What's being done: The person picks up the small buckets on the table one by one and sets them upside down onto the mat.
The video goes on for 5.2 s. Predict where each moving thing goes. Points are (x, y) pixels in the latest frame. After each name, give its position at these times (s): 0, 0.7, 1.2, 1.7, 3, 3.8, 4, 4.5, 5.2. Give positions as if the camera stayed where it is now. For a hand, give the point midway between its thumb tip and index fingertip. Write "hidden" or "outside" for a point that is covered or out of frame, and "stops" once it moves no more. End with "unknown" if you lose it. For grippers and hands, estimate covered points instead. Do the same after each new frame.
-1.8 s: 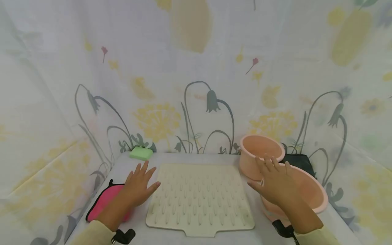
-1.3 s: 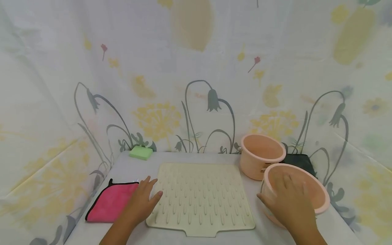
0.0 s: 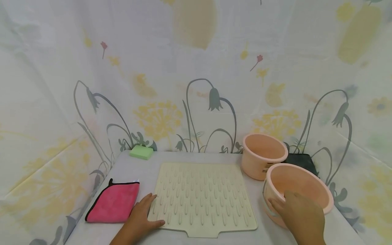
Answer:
pink bucket with light blue handle: (297, 195) (297, 194) (297, 194) (290, 192) (253, 184) (235, 182) (232, 183) (226, 182) (220, 183)
right hand: (279, 203) (281, 205) (280, 204) (277, 203) (258, 204) (246, 197) (243, 195) (237, 187) (233, 188)

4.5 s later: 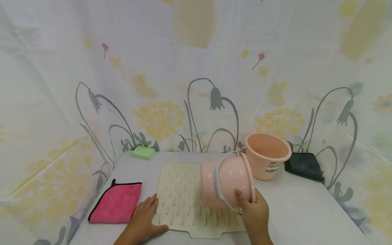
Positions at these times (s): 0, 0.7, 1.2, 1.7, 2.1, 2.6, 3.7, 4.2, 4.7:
pink bucket with light blue handle: (228, 182) (223, 183) (220, 185) (215, 187) (212, 189) (208, 188) (186, 183) (180, 181) (170, 177)
left hand: (166, 212) (169, 198) (188, 185) (196, 181) (192, 183) (188, 185) (165, 180) (160, 177) (151, 173)
right hand: (240, 187) (236, 188) (234, 189) (229, 193) (226, 195) (223, 196) (245, 209) (250, 220) (250, 220)

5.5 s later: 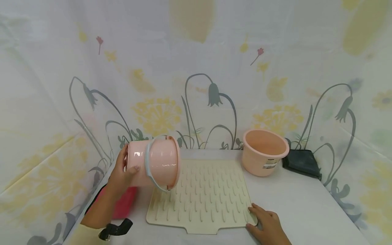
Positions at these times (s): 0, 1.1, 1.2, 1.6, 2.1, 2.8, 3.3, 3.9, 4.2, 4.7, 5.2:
pink bucket with light blue handle: (153, 163) (167, 167) (169, 168) (172, 168) (176, 170) stops
left hand: (135, 153) (158, 153) (160, 153) (170, 152) (183, 154) (189, 155) (191, 154) (185, 154) (179, 152) (163, 163) (162, 181)

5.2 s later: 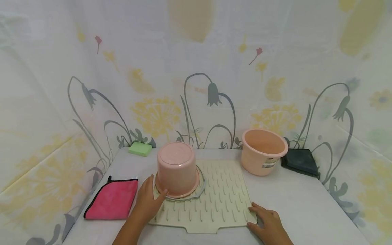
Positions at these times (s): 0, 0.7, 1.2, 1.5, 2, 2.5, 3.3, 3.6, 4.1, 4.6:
left hand: (162, 181) (162, 202) (164, 207) stops
right hand: (247, 215) (248, 215) (247, 215) (247, 215) (247, 213) (254, 190) (263, 159) (262, 153) (257, 153) (257, 160)

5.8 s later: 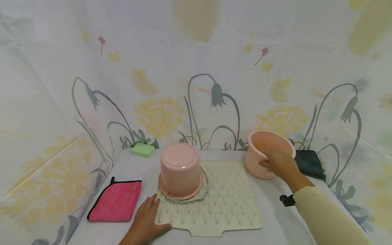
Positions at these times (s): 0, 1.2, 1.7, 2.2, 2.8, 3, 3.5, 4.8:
peach-pink bucket with label: (269, 154) (258, 162) (248, 169) (241, 177) (241, 180) (239, 181) (239, 185) (235, 183)
left hand: (168, 211) (168, 211) (168, 211) (170, 208) (191, 191) (201, 189) (213, 175) (214, 173)
right hand: (265, 165) (260, 174) (255, 179) (251, 181) (252, 185) (252, 186) (251, 189) (251, 193)

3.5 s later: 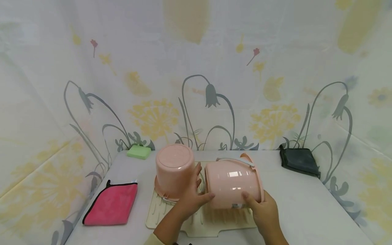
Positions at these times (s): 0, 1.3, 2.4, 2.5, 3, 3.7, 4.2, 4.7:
peach-pink bucket with label: (233, 184) (230, 183) (233, 168) (234, 165) (234, 161) (226, 166) (230, 171) (231, 173)
left hand: (208, 175) (209, 173) (217, 154) (218, 152) (228, 147) (231, 152) (238, 157) (243, 160)
right hand: (246, 188) (246, 192) (248, 216) stops

